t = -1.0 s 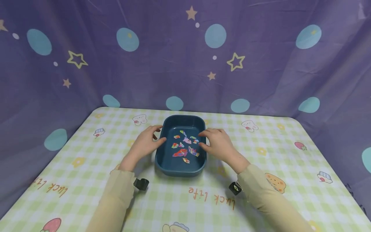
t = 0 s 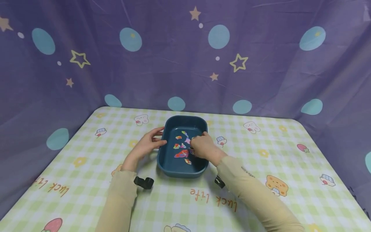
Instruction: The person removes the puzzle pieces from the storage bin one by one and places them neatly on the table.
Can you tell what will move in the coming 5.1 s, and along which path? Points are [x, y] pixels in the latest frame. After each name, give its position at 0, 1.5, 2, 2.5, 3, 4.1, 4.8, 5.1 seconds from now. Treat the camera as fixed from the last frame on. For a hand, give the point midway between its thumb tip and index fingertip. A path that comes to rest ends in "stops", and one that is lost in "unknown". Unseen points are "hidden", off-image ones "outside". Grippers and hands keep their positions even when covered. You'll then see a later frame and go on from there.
purple puzzle piece: hidden [197, 130] [212, 126] [219, 132] [222, 136] stops
right hand: [191, 152] [194, 132] [208, 126] [215, 131] [220, 136] [219, 136] [203, 130] [192, 136]

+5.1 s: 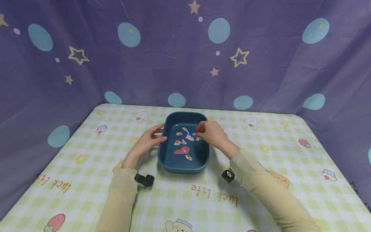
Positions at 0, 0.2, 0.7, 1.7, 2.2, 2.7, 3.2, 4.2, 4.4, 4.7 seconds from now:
small orange and yellow puzzle piece: [188, 157] [188, 157] hidden hidden hidden [186, 151] [191, 141] [218, 132] [223, 133] [227, 135]
right hand: [192, 133] [186, 140] [183, 156] [184, 157] [183, 156] [183, 153] [187, 142] [213, 132] [218, 132] [224, 133]

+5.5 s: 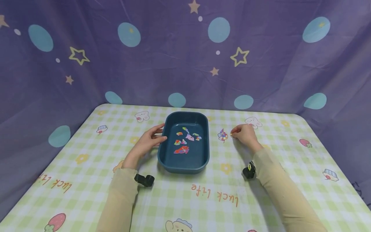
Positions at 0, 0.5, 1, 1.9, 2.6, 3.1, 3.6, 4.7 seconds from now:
large red puzzle piece: [182, 150] [182, 150] [182, 150] [180, 151] [180, 151] [181, 152] [186, 144] [231, 127]
right hand: [228, 134] [217, 130] [193, 131] [178, 150] [178, 151] [178, 153] [184, 144] [229, 127]

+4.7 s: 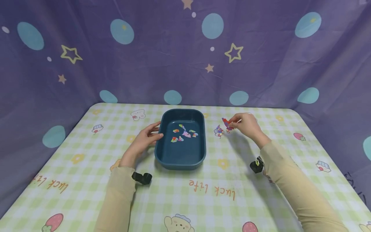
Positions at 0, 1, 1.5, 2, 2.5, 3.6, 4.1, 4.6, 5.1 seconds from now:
large red puzzle piece: [227, 123] [236, 130] stops
right hand: [225, 123] [235, 130] [235, 131] [219, 125] [192, 123] [169, 143] [171, 145] [173, 147] [175, 143]

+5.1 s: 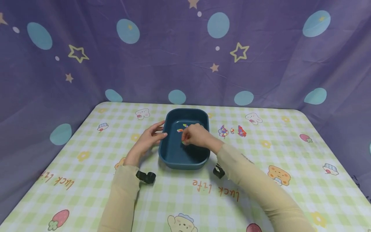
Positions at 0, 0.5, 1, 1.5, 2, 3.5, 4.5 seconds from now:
small red and green puzzle piece: [184, 142] [191, 135] [205, 130] [223, 126] [240, 127] [251, 131] [251, 133]
right hand: [179, 143] [186, 134] [200, 128] [219, 125] [237, 126] [244, 126] [203, 123]

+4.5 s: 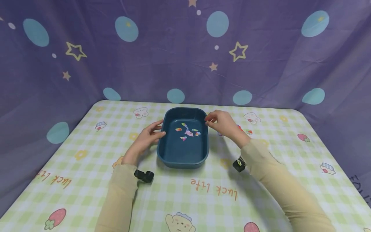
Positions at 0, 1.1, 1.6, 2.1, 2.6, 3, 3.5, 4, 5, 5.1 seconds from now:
small pink and blue puzzle piece: [184, 139] [183, 138] [183, 138] [183, 138] [184, 138] [185, 134] [197, 129] [217, 124] [249, 127] [251, 127]
right hand: [201, 122] [178, 137] [177, 138] [178, 140] [178, 139] [179, 135] [191, 129] [212, 124] [245, 125] [248, 126]

